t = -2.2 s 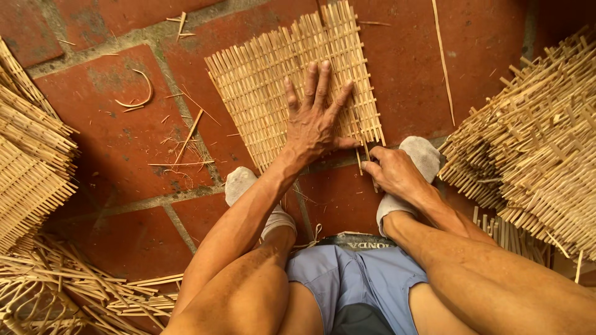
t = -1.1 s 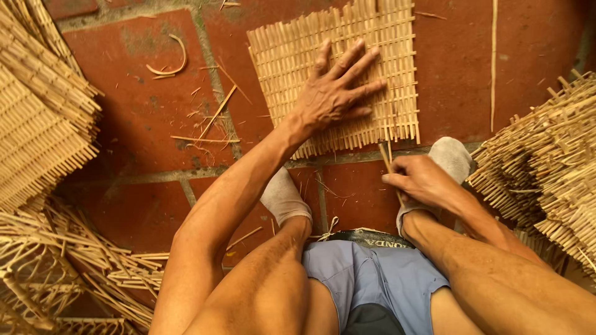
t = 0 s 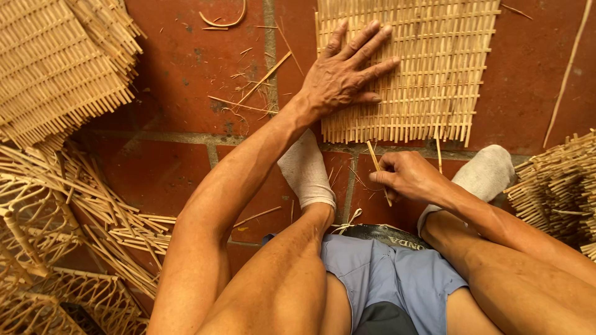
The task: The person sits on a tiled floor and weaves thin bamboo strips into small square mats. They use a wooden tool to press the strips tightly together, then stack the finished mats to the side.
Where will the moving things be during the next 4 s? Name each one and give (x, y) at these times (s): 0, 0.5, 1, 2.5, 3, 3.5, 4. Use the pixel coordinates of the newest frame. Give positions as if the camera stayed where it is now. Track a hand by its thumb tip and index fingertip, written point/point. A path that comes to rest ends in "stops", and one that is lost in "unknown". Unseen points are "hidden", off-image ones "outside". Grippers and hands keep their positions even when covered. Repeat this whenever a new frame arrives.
woven bamboo mat: (402, 63) (404, 71) (399, 74) (418, 99) (430, 107) outside outside
flat wooden stick tool: (379, 172) (355, 171) (340, 175) (524, 117) (550, 114) outside outside
left hand: (381, 107)/(399, 56) (384, 119)/(404, 66) (376, 121)/(395, 70) (331, 124)/(330, 96) (334, 130)/(335, 101) (367, 176)/(356, 137) (337, 162)/(335, 131)
right hand: (370, 174)/(378, 181) (350, 173)/(357, 179) (333, 170)/(337, 177) (509, 121)/(513, 107) (515, 122)/(514, 119) outside outside

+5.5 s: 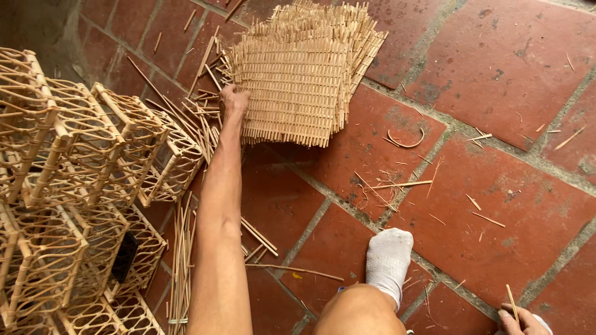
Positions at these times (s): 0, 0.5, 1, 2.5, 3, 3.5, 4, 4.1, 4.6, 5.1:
woven bamboo mat: (289, 91) (292, 91) (310, 93) outside outside outside outside outside outside (549, 278)
flat wooden stick tool: (513, 307) (517, 306) (530, 314) outside outside outside outside outside outside outside
left hand: (248, 91)/(234, 78) (231, 93)/(214, 76) (269, 83)/(274, 72) (462, 284)/(471, 274) (450, 283)/(453, 275) (461, 269)/(466, 265) (483, 289)/(493, 273) (488, 311)/(501, 298) (462, 264)/(480, 269) (474, 262)/(473, 214)
right hand: (496, 303)/(501, 298) (505, 311)/(504, 305) (512, 316)/(505, 309) outside outside outside outside outside outside outside

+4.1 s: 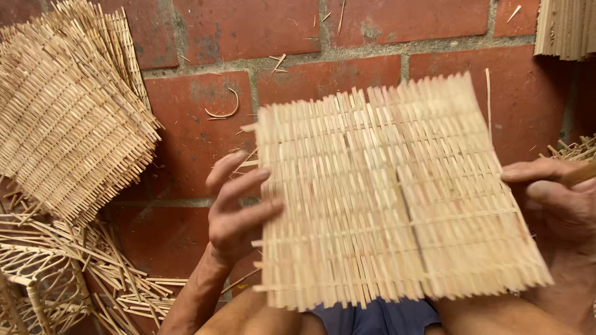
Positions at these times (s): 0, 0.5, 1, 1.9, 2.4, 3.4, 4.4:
woven bamboo mat: (391, 195) (375, 145) (365, 135) (365, 136) (366, 135) (368, 130) (366, 127)
flat wooden stick tool: (577, 177) (515, 147) (441, 141) (420, 80) (382, 55) (346, 53) (319, 55)
left hand: (288, 217)/(281, 205) (291, 180)/(298, 176) (327, 158)/(299, 123) (385, 173)/(375, 132) (385, 170)/(369, 128) (387, 164)/(365, 114) (383, 163)/(366, 115)
right hand: (522, 182)/(509, 174) (470, 159)/(475, 149) (421, 152)/(440, 145) (417, 77)/(418, 83) (378, 38)/(383, 54) (342, 36)/(352, 51) (318, 35)/(324, 50)

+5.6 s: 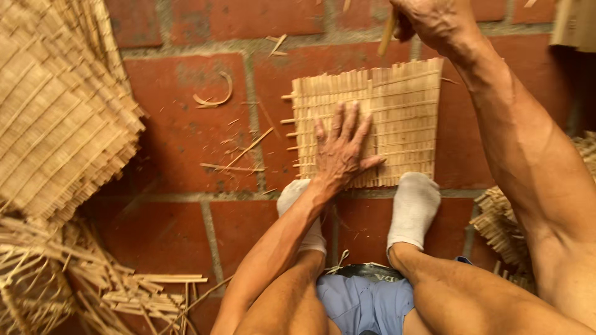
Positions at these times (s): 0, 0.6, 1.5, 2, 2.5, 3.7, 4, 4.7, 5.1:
woven bamboo mat: (366, 126) (372, 124) (372, 128) (366, 129) (371, 131) stops
flat wooden stick tool: (388, 28) (430, 31) (405, 67) (372, 84) (380, 88) (393, 170) (385, 170) (384, 223) (380, 219)
left hand: (385, 161)/(372, 113) (419, 165)/(418, 117) (405, 159)/(401, 125) (390, 162)/(385, 127) (395, 164)/(390, 131) (369, 123)/(380, 112) (373, 128)/(378, 113) (391, 170)/(386, 133) (395, 147)/(382, 98)
right hand: outside/(392, 17) (430, 14)/(434, 27) (402, 75)/(410, 89) (375, 96)/(375, 107) (379, 96)/(382, 105) (381, 176)/(396, 182) (383, 176)/(394, 183) (385, 230)/(388, 211) (393, 218)/(395, 215)

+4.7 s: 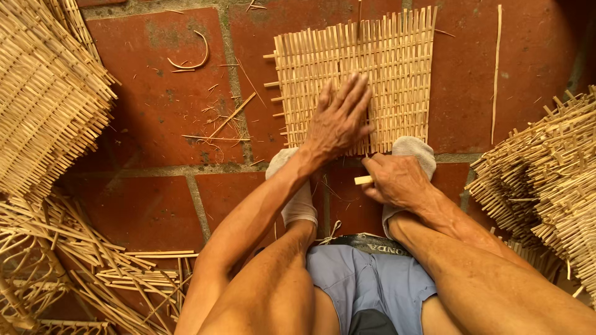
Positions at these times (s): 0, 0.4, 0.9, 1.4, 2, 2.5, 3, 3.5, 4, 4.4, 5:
woven bamboo mat: (356, 86) (356, 83) (354, 92) (337, 68) (341, 67) (344, 68) (342, 69) stops
flat wooden stick tool: (367, 180) (365, 178) (376, 175) (445, 134) (410, 143) (371, 151) (371, 151) (398, 142) (415, 137) (399, 151) (339, 156)
left hand: (376, 124)/(369, 83) (379, 97)/(364, 42) (370, 97)/(366, 53) (368, 147)/(350, 81) (367, 95)/(363, 46) (368, 89)/(369, 47) (365, 92)/(373, 55) (391, 90)/(401, 51) (389, 92)/(409, 65) (378, 80)/(400, 55) (333, 103)/(339, 67)
right hand: (368, 187)/(371, 167) (378, 176)/(380, 173) (375, 177)/(386, 171) (427, 143)/(438, 115) (407, 158)/(408, 144) (372, 165)/(378, 158) (376, 167)/(380, 160) (399, 155)/(407, 154) (418, 150)/(424, 153) (404, 170)/(405, 160) (346, 167)/(351, 163)

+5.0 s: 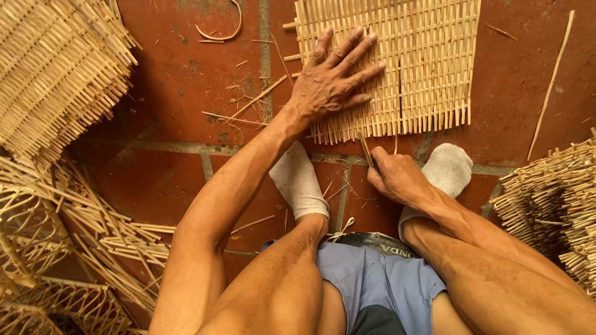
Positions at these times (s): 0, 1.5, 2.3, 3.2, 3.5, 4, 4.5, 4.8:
woven bamboo mat: (387, 61) (378, 68) (387, 61) (394, 55) (397, 63) (388, 77) outside outside
flat wooden stick tool: (368, 156) (382, 159) (407, 148) (450, 146) (492, 116) (473, 71) outside outside
left hand: (375, 101)/(386, 60) (375, 98)/(390, 66) (403, 101)/(417, 64) (415, 117)/(430, 72) (399, 98)/(399, 55) (310, 127)/(305, 105) (313, 177)/(307, 151) (320, 178)/(317, 151)
right hand: (373, 169)/(380, 166) (382, 172)/(385, 166) (411, 162)/(420, 161) (449, 161)/(452, 159) (488, 126)/(485, 127) (466, 93)/(467, 95) outside outside

